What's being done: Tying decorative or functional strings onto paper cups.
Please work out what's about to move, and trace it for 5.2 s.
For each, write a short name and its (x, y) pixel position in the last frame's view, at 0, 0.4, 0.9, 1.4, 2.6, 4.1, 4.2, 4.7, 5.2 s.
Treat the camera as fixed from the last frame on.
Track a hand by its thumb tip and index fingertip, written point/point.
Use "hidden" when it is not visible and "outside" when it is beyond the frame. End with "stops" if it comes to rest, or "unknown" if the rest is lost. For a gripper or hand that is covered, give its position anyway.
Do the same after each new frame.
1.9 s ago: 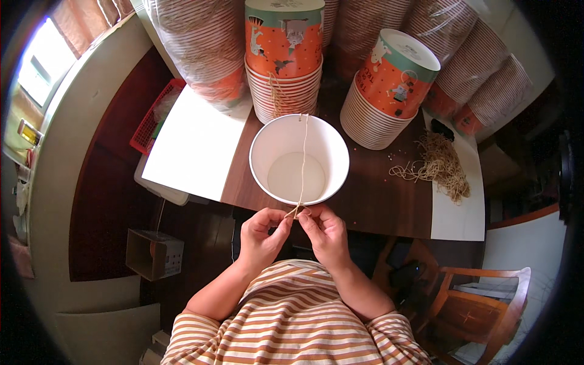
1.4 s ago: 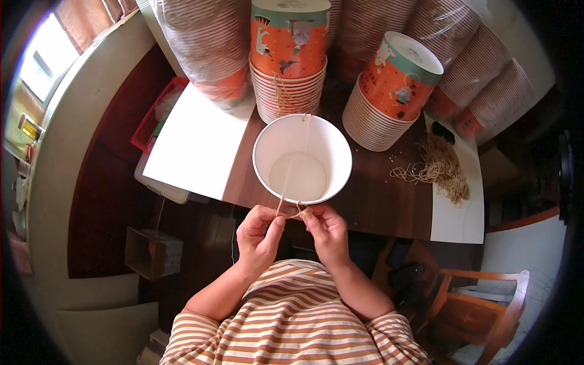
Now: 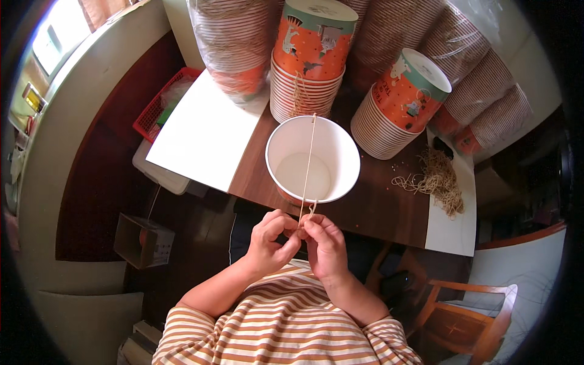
orange and green paper cup: (312, 162) (299, 164) (297, 171) (303, 173) (298, 169) (359, 155) (363, 158) (366, 165) (363, 165)
tan twine string: (306, 180) (293, 187) (290, 194) (291, 195) (281, 191) (334, 215) (316, 194) (327, 159) hidden
left hand: (297, 232)/(296, 231) (288, 226)/(286, 221) (305, 225)/(309, 213) (302, 227)/(304, 221) (273, 219)/(265, 207) (331, 235)/(337, 219) (315, 227)/(313, 208) (327, 165)/(330, 161) (329, 170)/(336, 160)
right hand: (310, 222)/(306, 220) (321, 206)/(316, 205) (320, 211)/(316, 209) (313, 210)/(311, 210) (352, 195)/(346, 196) (368, 208)/(380, 201) (367, 212)/(379, 205) (356, 215)/(372, 211) (363, 207)/(373, 207)

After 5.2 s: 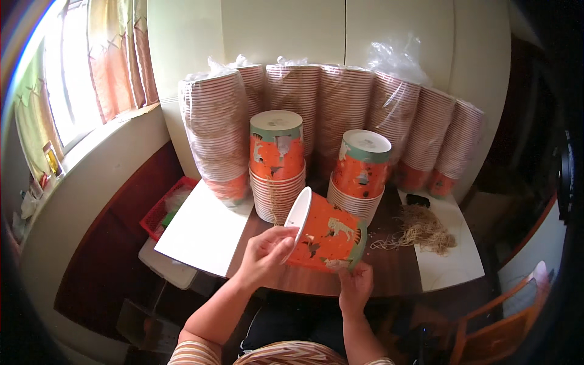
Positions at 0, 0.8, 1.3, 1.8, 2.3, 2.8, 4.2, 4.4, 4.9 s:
orange and green paper cup: (326, 233) (328, 234) (324, 233) (360, 144) (276, 119) (270, 136) (273, 144) stops
tan twine string: hidden hidden hidden hidden (282, 152) (282, 174) (281, 182) stops
left hand: (291, 238)/(299, 232) (300, 237)/(308, 227) (289, 239)/(297, 227) (265, 222)/(266, 198) (270, 213)/(260, 200) stops
right hand: (340, 269)/(350, 267) (358, 244)/(340, 239) (352, 250)/(337, 243) (406, 184)/(405, 173) (315, 104)/(310, 98) (299, 119)/(299, 111) (291, 129)/(295, 123) (290, 132)/(295, 130) (279, 182)/(282, 181)

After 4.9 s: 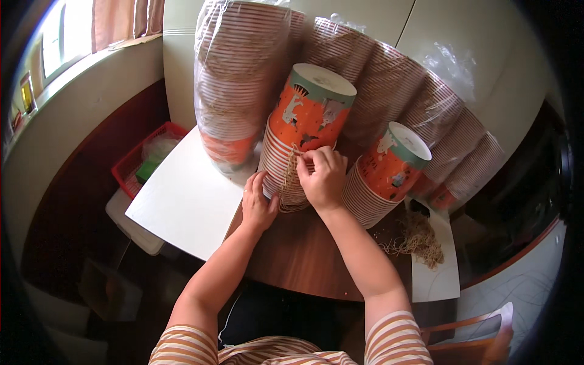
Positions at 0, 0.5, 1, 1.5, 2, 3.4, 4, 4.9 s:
tan twine string: (299, 155) (318, 171) (312, 172) hidden hidden hidden hidden hidden
orange and green paper cup: (394, 162) (394, 162) (394, 162) (387, 160) (392, 159) (338, 234) (343, 235) (343, 235)
left hand: (274, 195)/(263, 172) (272, 194)/(262, 171) (273, 195)/(263, 172) (267, 193)/(259, 174) (272, 192)/(266, 177) (305, 216)/(306, 196) (284, 247)/(289, 228) (370, 225)/(378, 207)
right hand: (301, 158)/(307, 159) (331, 176)/(333, 172) (329, 165)/(327, 156) (399, 162)/(409, 147) (409, 150)/(417, 147) (372, 257)/(370, 255) (391, 236)/(390, 235) (472, 160)/(470, 164)

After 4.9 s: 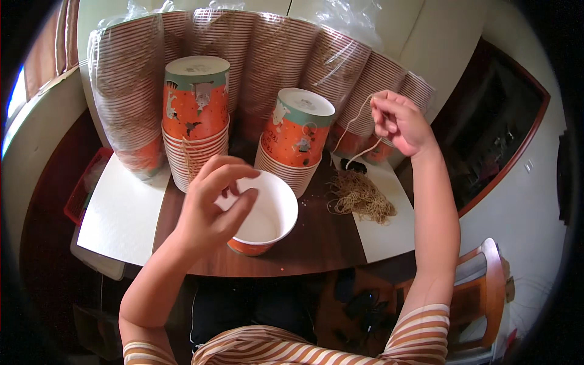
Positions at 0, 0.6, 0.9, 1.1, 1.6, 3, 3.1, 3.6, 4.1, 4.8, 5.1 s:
tan twine string: (370, 99) (353, 239) (299, 276) (296, 276) (298, 276) (304, 282) (304, 277) (319, 278) (299, 241) (304, 243) (304, 242)
left hand: (251, 195)/(253, 174) (284, 290)/(290, 294) (251, 297)/(257, 306) (269, 310)/(273, 317) (255, 291)/(268, 303) (256, 301)/(260, 305) (257, 304)/(258, 305) (250, 308)/(251, 305) (212, 186)/(215, 180) (224, 182)/(228, 181) (224, 182)/(229, 180)
right hand: (376, 98)/(375, 103) (411, 192)/(404, 197) (346, 266)/(347, 258) (287, 313)/(281, 280) (272, 301)/(270, 296) (266, 300)/(265, 297) (264, 301)/(265, 297) (267, 303)/(267, 301) (246, 192)/(248, 196) (240, 184)/(241, 185) (240, 183)/(242, 185)

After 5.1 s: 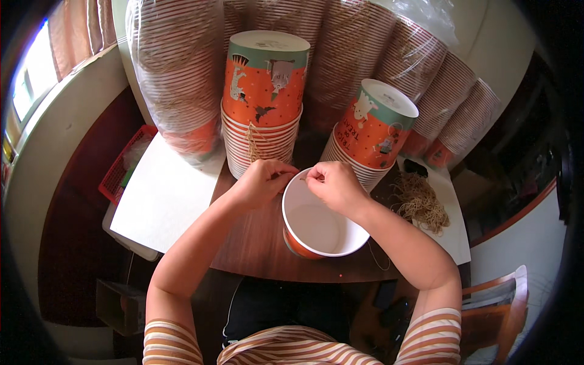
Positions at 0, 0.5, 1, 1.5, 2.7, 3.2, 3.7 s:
orange and green paper cup: (323, 216) (323, 216) (324, 217) (331, 216) (321, 221) (309, 222) (280, 211)
tan twine string: (371, 251) (371, 252) (372, 252) (310, 194) (288, 261) stops
left hand: (292, 176)/(297, 173) (291, 177)/(296, 174) (293, 181)/(296, 180) (286, 193)/(289, 197) (282, 288)/(282, 279) (280, 274)/(285, 266) (284, 269)/(285, 273)
right hand: (311, 179)/(311, 181) (309, 179)/(310, 179) (307, 178)/(309, 180) (319, 201)/(313, 193) (289, 279)/(291, 276) (294, 284)/(298, 281) (292, 263)/(293, 259)

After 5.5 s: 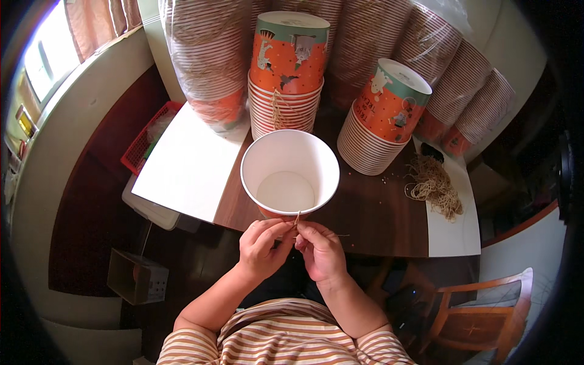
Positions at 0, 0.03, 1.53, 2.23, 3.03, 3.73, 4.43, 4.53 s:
tan twine string: (297, 224) (297, 224) (293, 223) (294, 223) (294, 223) (290, 221) (290, 241) (290, 241)
left hand: (291, 232)/(289, 224) (291, 231)/(289, 224) (282, 223)/(283, 221) (285, 224)/(284, 221) (284, 229)/(285, 229) (284, 236)/(287, 236) (290, 251)/(292, 254) (290, 252)/(291, 255)
right hand: (304, 222)/(297, 222) (304, 222)/(297, 222) (299, 218)/(293, 217) (303, 218)/(302, 218) (302, 215)/(307, 215) (289, 226)/(286, 224) (296, 204)/(291, 208) (294, 202)/(290, 208)

